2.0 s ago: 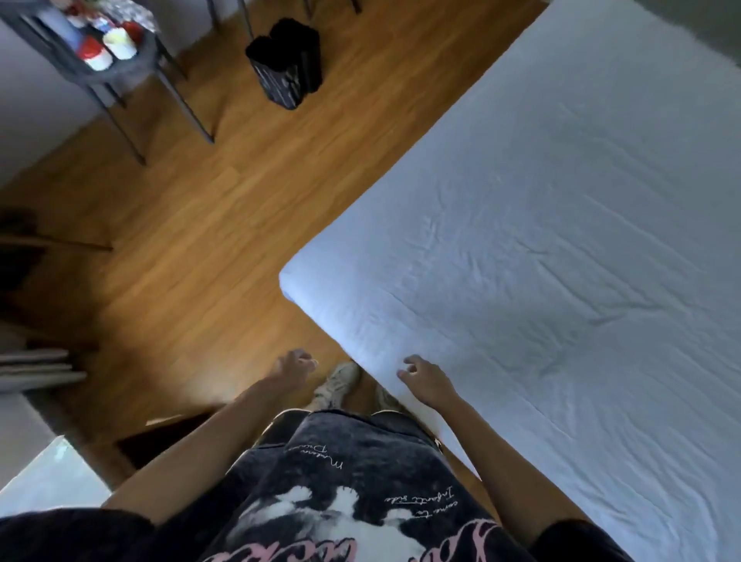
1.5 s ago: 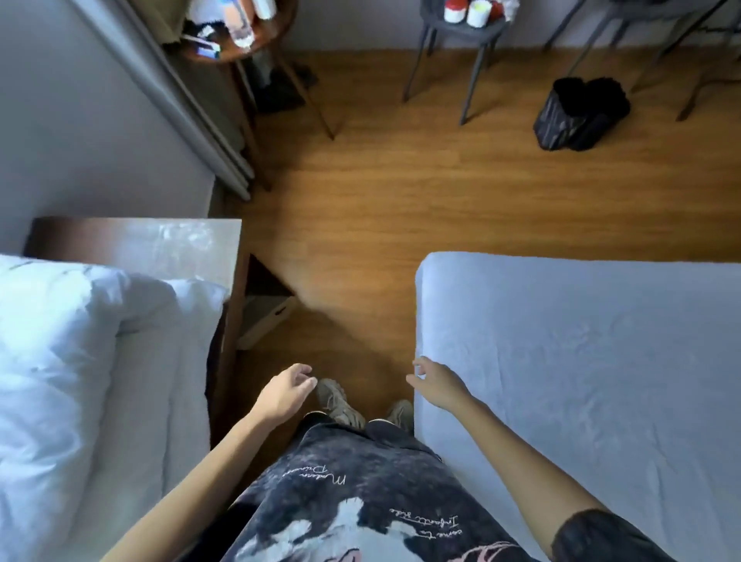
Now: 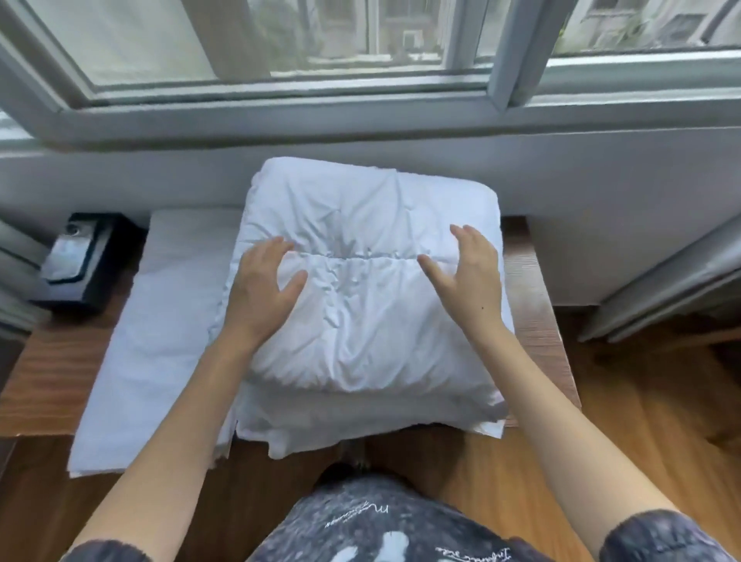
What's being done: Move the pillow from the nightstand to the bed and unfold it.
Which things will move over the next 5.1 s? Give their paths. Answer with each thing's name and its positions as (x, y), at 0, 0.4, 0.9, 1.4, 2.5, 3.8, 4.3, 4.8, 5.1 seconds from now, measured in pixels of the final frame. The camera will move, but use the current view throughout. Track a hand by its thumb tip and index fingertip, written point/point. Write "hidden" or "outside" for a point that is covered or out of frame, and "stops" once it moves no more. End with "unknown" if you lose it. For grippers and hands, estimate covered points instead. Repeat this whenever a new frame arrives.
white quilted duvet (pillow): (365, 272) (367, 298) (376, 313) (378, 309) (423, 389) outside outside outside outside
left hand: (300, 272)/(290, 248) (293, 230)/(260, 205) (310, 256)/(276, 256) (307, 251)/(286, 257) (324, 414)/(292, 417) outside outside outside outside
right hand: (423, 257)/(453, 230) (432, 239)/(489, 225) (440, 254)/(482, 245) (438, 258)/(465, 255) (502, 326)/(511, 301) outside outside outside outside

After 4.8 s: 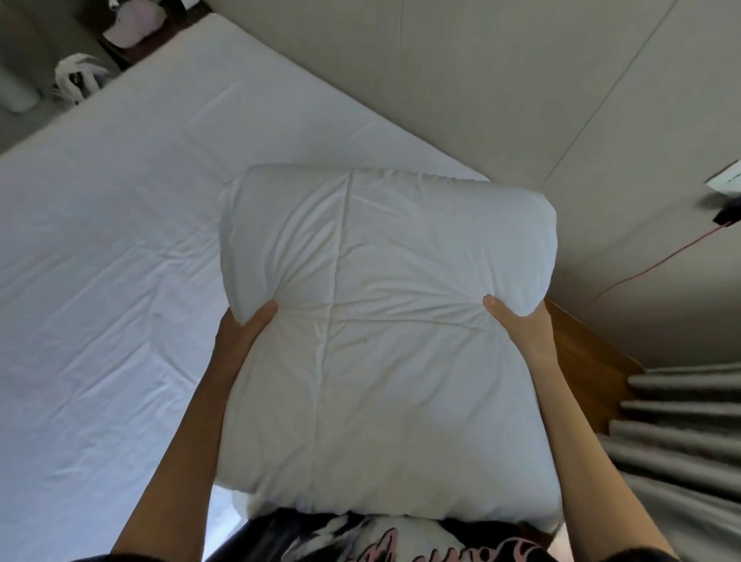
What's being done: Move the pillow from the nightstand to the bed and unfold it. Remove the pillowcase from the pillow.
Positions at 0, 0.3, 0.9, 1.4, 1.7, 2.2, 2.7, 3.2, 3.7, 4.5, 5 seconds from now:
white quilted duvet (pillow): (388, 342) (410, 246) (393, 157) (382, 150) (371, 148) (371, 153) (357, 133) (319, 96) (324, 122) (324, 154) (326, 137)
left hand: (274, 300)/(261, 290) (307, 209)/(294, 215) (308, 150)/(300, 167) (345, 179)/(324, 187) (376, 190)/(357, 206) (372, 192)/(362, 213) (354, 156)/(346, 169) (262, 74)/(238, 88) (317, 160)/(299, 171) (296, 175)/(274, 204) (297, 150)/(284, 148)
right hand: (482, 295)/(513, 279) (486, 176)/(515, 168) (436, 59)/(444, 65) (401, 87)/(412, 90) (417, 136)/(419, 125) (423, 126)/(439, 131) (399, 101)/(409, 111) (318, 1)/(322, 12) (360, 105)/(361, 107) (347, 118)/(362, 104) (339, 107)/(335, 98)

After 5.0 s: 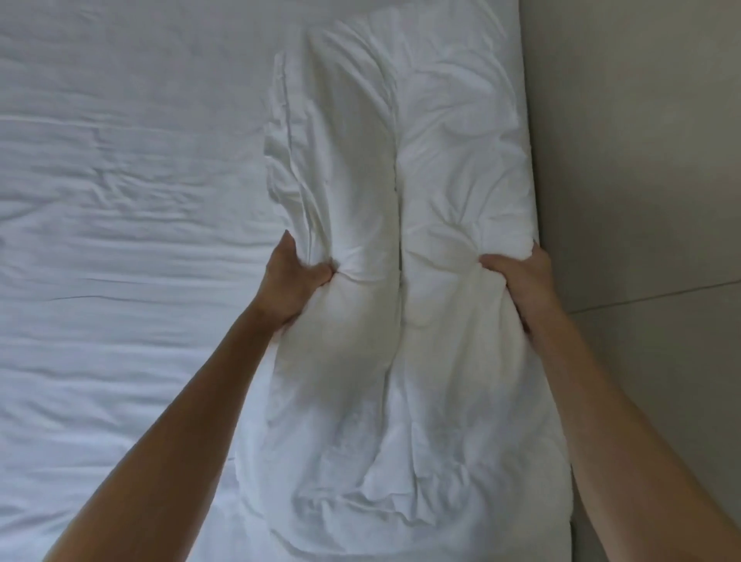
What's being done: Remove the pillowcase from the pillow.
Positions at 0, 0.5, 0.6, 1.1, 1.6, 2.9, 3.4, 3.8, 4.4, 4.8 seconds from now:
white quilted duvet (pillow): (405, 284) (331, 300) (281, 286) (272, 258) (288, 262) (363, 270) (534, 345) (435, 377) (433, 355) (473, 399)
left hand: (331, 267)/(318, 240) (139, 330)/(62, 255) outside (405, 389)/(320, 379) (232, 250)/(189, 203) (247, 189)/(245, 176) (351, 271)/(324, 269) (356, 522)/(336, 454) outside/(421, 501) (607, 551)/(514, 450)
right hand: (480, 263)/(492, 241) (443, 166)/(462, 104) (402, 85)/(412, 4) (320, 117)/(314, 32) (386, 291)/(452, 312) unknown

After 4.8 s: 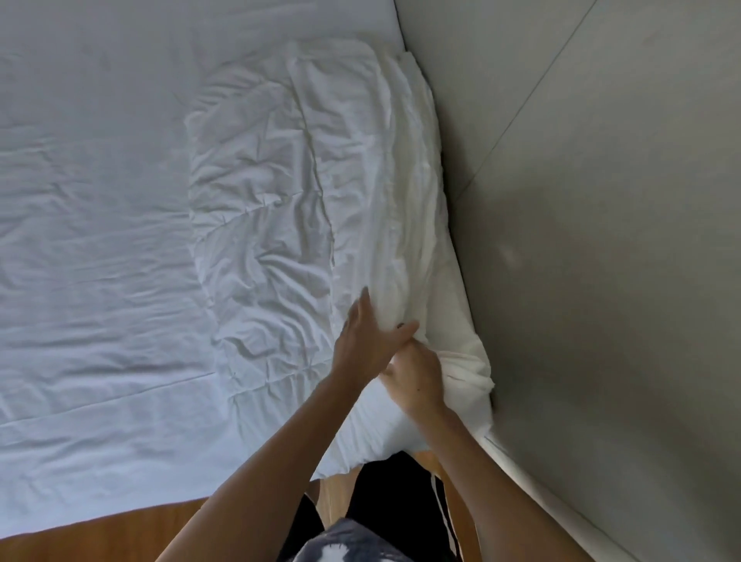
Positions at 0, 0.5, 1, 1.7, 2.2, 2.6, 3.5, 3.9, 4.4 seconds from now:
left hand: (413, 319)/(363, 283) (340, 323)/(325, 307) (350, 321)/(328, 306) (338, 324)/(331, 323) (332, 329)/(326, 330) (313, 334)/(308, 334) (299, 334)/(291, 322) (355, 380)/(320, 302) (319, 375)/(305, 351)
right hand: (378, 358)/(386, 344) (336, 384)/(336, 339) (415, 403)/(425, 417) (402, 384)/(404, 388) (431, 328)/(451, 304) (405, 341)/(420, 346) (385, 405)/(379, 401) (322, 452)/(315, 461) (329, 295)/(394, 272)

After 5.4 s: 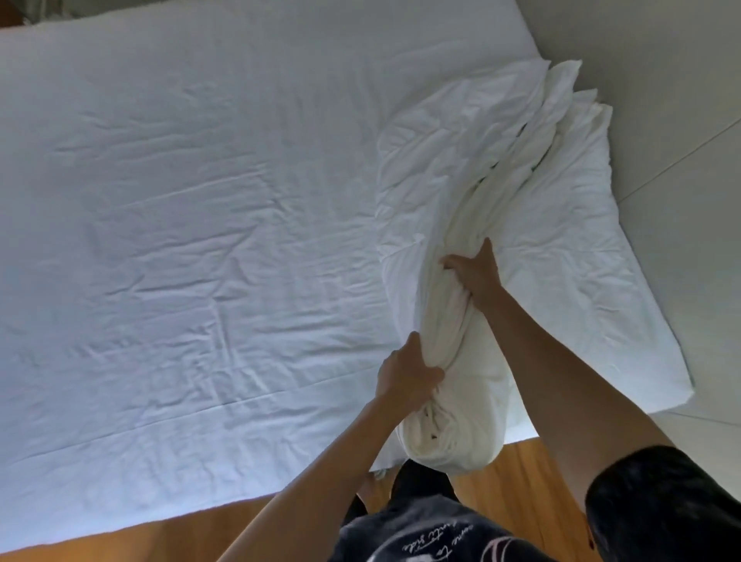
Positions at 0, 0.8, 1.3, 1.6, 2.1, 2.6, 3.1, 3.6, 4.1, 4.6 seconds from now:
white quilted duvet (pillow): (498, 255) (423, 291) (441, 287) (441, 287) (423, 250) (430, 277) stops
left hand: (437, 371)/(423, 355) (213, 444)/(217, 435) (210, 375)/(214, 363) (306, 306)/(311, 294) (301, 222)/(287, 198) (295, 265)/(278, 248) (299, 336)/(282, 315) (325, 400)/(314, 363) (315, 485)/(305, 446) (408, 408)/(384, 384)
right hand: (435, 259)/(475, 238) (174, 389)/(190, 368) (289, 333)/(309, 324) (396, 277)/(423, 293) (308, 163)/(329, 142) (334, 251)/(342, 235) (352, 336)/(364, 313) (433, 433)/(455, 406) (451, 526)/(468, 492) (558, 379)/(561, 358)

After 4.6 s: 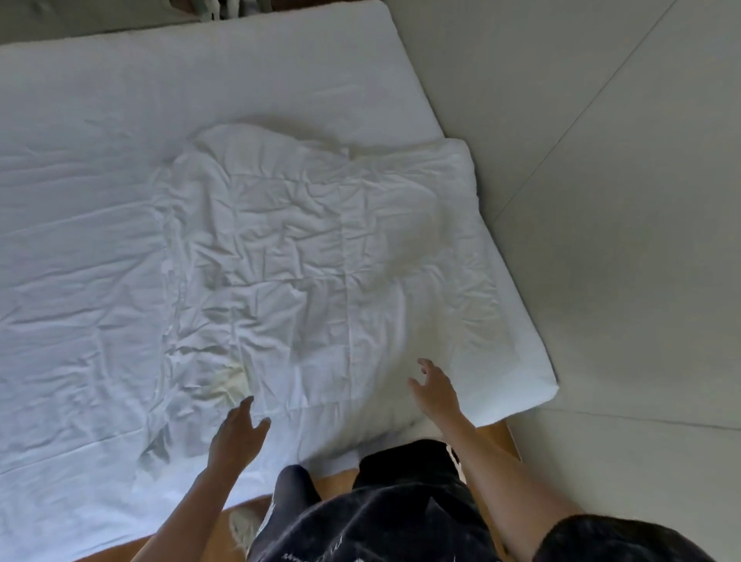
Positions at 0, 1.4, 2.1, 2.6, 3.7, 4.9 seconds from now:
white quilted duvet (pillow): (336, 295) (330, 294) (305, 322) (281, 341) (118, 418) outside
left hand: (268, 418)/(250, 397) (395, 219)/(365, 205) (252, 492)/(237, 469) outside outside outside
right hand: (409, 378)/(418, 359) (403, 243)/(394, 223) (346, 507)/(333, 492) (193, 426)/(237, 407) outside outside

